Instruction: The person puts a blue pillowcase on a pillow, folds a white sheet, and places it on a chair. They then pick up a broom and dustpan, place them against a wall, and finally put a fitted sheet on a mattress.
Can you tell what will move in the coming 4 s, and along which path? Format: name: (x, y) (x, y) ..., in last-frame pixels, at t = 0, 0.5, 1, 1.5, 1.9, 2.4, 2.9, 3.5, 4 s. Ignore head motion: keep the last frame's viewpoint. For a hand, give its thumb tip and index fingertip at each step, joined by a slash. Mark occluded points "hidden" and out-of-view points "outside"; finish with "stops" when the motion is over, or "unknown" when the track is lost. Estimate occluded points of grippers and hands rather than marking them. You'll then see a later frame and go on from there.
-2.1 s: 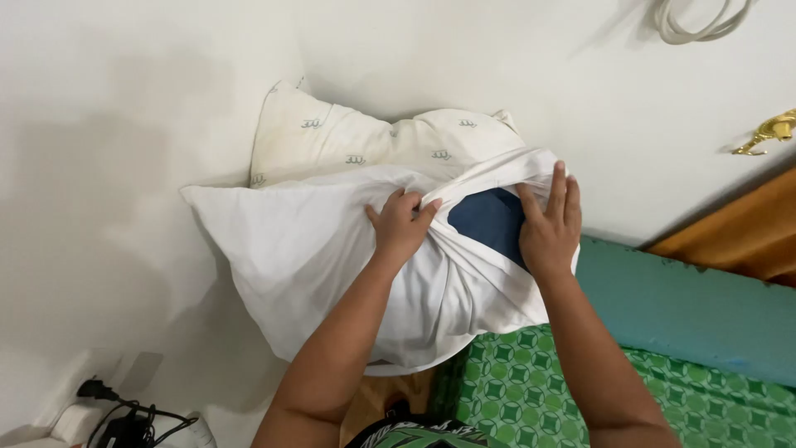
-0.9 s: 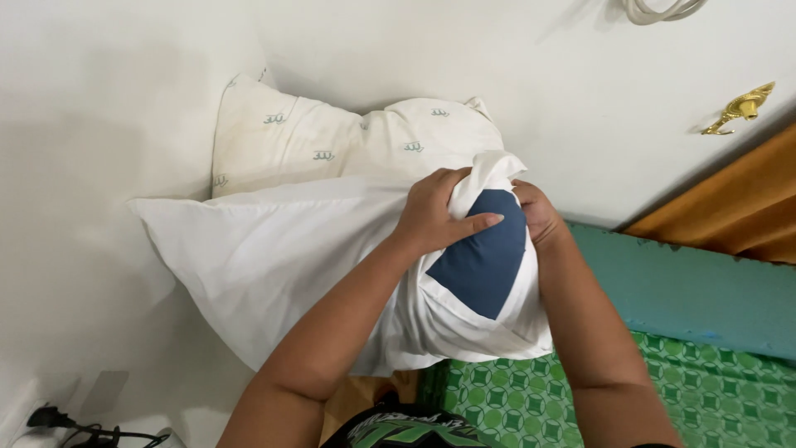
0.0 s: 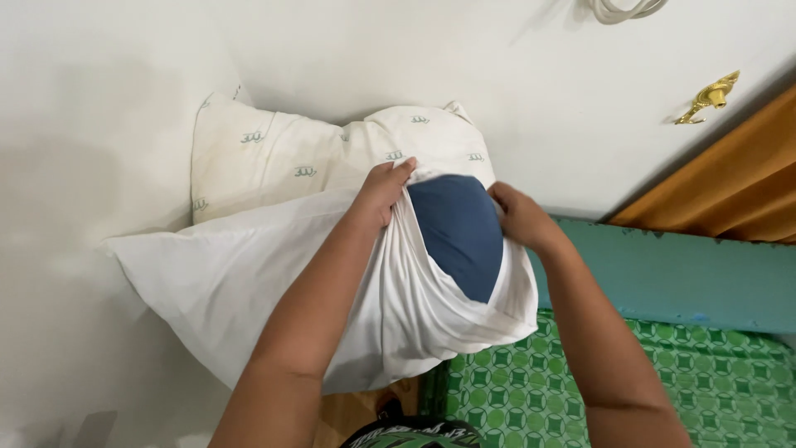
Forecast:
white pillowcase: (361, 292) (354, 292) (315, 269) (282, 266) (352, 267) (322, 268) (319, 262) (344, 280) (289, 267)
blue pillow: (460, 234) (461, 223) (450, 180) (425, 177) (421, 174) (442, 169) (411, 147) (399, 152) (424, 164)
left hand: (412, 160)/(416, 167) (416, 175)/(401, 156) (494, 232)/(473, 163) (426, 153)/(401, 142) (403, 136)/(373, 124) (453, 174)/(456, 158) (476, 226)/(463, 202) (424, 166)/(398, 150) (417, 132)/(405, 122)
right hand: (489, 214)/(484, 204) (501, 211)/(491, 213) (471, 178)/(463, 185) (459, 178)/(460, 161) (497, 233)/(497, 223) (497, 215)/(485, 207) (492, 198)/(485, 186) (466, 240)/(469, 210) (424, 274)/(431, 260)

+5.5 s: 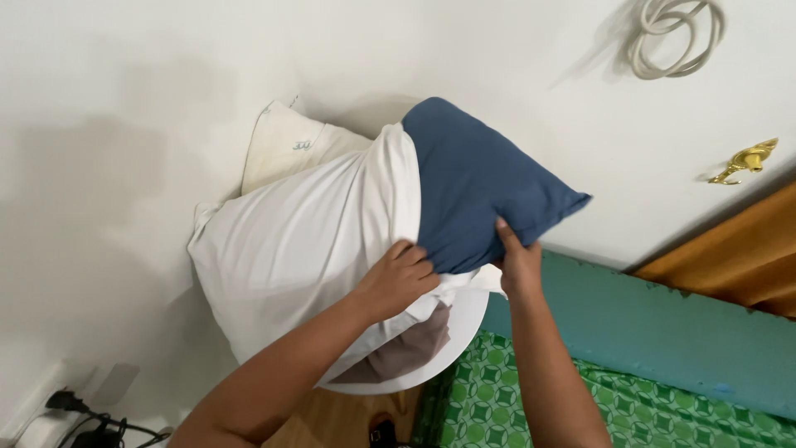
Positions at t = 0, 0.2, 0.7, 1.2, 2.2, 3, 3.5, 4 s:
white pillowcase: (317, 255) (319, 250) (310, 260) (310, 268) (319, 273) (342, 287) (336, 287) (378, 284)
blue pillow: (479, 187) (481, 216) (462, 243) (466, 258) (459, 287) (479, 292) (478, 301) (514, 337)
left hand: (423, 282)/(425, 283) (382, 309)/(382, 312) (396, 291)/(404, 267) (416, 221)/(385, 183) (266, 168)/(267, 169) (352, 216)/(340, 196) (289, 225)/(277, 226) (278, 211)/(281, 211)
right hand: (498, 221)/(504, 219) (525, 256)/(525, 251) (548, 270)/(570, 256) (425, 190)/(445, 159) (511, 265)/(533, 281) (402, 251)/(414, 211) (385, 262)/(422, 228) (466, 277)/(477, 270)

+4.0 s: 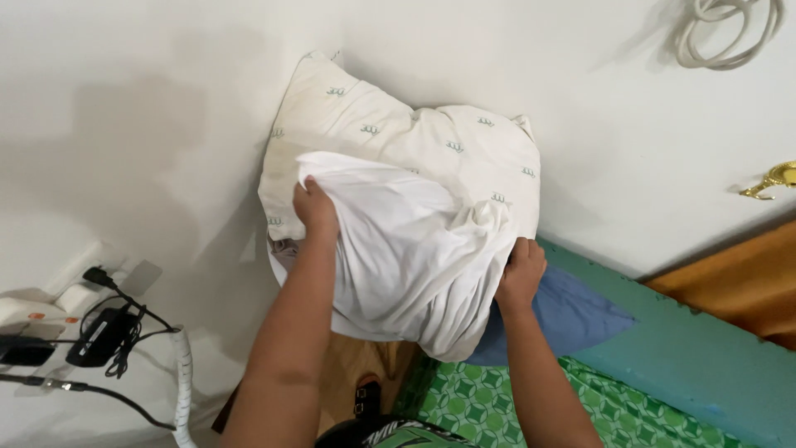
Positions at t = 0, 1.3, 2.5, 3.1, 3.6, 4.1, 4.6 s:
white pillowcase: (404, 255) (353, 251) (332, 218) (329, 218) (323, 214) (321, 251) (357, 268)
blue pillow: (547, 311) (497, 298) (476, 256) (472, 262) (434, 276) (499, 244) (432, 109)
left hand: (309, 176)/(310, 177) (458, 243)/(415, 191) (361, 185)/(368, 193) (368, 184)/(368, 188) (348, 169)/(348, 178) (235, 191)/(227, 197) (373, 227)/(347, 182)
right hand: (499, 251)/(511, 244) (430, 248)/(457, 205) (395, 221)/(396, 181) (396, 234)/(431, 195) (414, 250)/(439, 236) (527, 207)/(559, 198) (419, 23)/outside

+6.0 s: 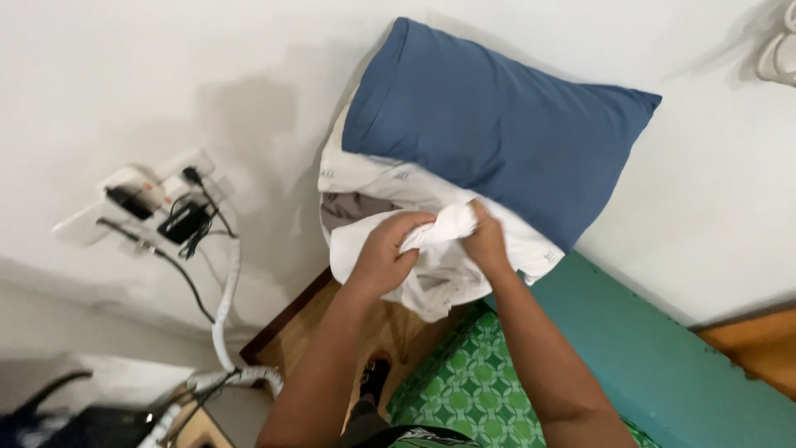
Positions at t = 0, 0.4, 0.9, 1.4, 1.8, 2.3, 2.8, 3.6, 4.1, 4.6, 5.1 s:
white pillowcase: (425, 261) (419, 279) (330, 336) (324, 346) (296, 440) (312, 439) (344, 391) outside outside outside outside
left hand: (414, 251)/(429, 221) (396, 286)/(411, 296) (286, 285)/(264, 270) (325, 371)/(337, 329) (236, 446)/(277, 367) (223, 407)/(249, 358) outside outside outside outside outside
right hand: (456, 225)/(459, 212) (461, 241)/(478, 235) (449, 395)/(444, 372) (382, 300)/(380, 285) (308, 352)/(315, 334) (392, 313)/(375, 306) (503, 225)/(497, 216) (458, 239)/(446, 237) (449, 359)/(434, 350) (391, 380)/(366, 374) (414, 373)/(393, 352)

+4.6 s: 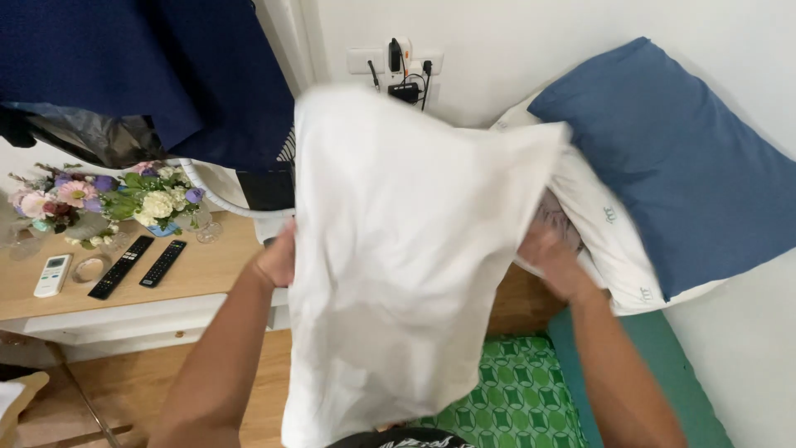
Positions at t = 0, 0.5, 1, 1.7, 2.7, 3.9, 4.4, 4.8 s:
white pillowcase: (404, 255) (406, 307) (426, 267) (433, 221) (418, 260) (296, 311) (302, 286) (224, 337)
left hand: (294, 212)/(333, 227) (315, 259)/(338, 251) (336, 229)/(342, 225) (326, 155)/(306, 143) (298, 219)/(287, 204) (91, 377)/(75, 368) (145, 293)/(118, 290) (248, 241)/(232, 237)
right hand: (524, 239)/(506, 231) (540, 249)/(531, 234) (532, 234)/(530, 222) (533, 253)/(530, 241) (550, 241)/(539, 222) (422, 230)/(425, 213) (415, 165)/(384, 155) (269, 234)/(265, 221)

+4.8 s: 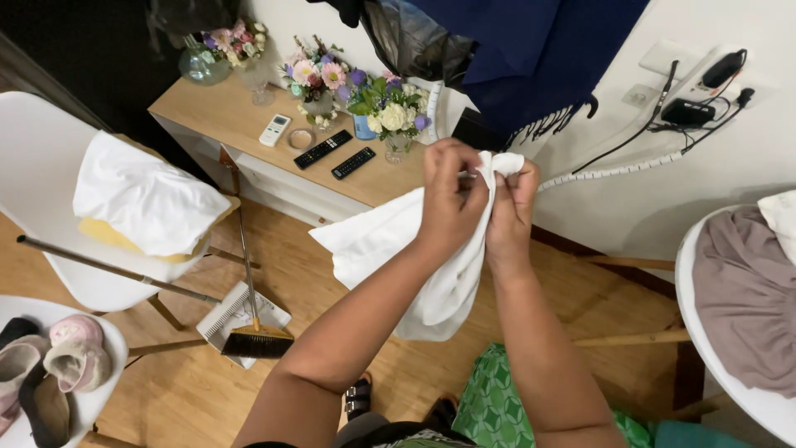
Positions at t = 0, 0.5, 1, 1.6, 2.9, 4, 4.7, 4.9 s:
white pillowcase: (417, 249) (441, 241) (339, 256) (308, 263) (131, 272) (63, 235) stops
left hand: (481, 174)/(474, 164) (413, 253)/(404, 217) (297, 222)/(297, 224) (254, 254)/(250, 230) (37, 294)/(5, 282) (161, 284)/(129, 273) (246, 276)/(223, 244) (287, 278)/(269, 242)
right hand: (498, 176)/(501, 162) (451, 182)/(457, 174) (392, 224)/(404, 172) (331, 232)/(329, 182) (184, 248)/(166, 242) (183, 261)/(163, 236) (290, 251)/(288, 224) (337, 257)/(343, 231)

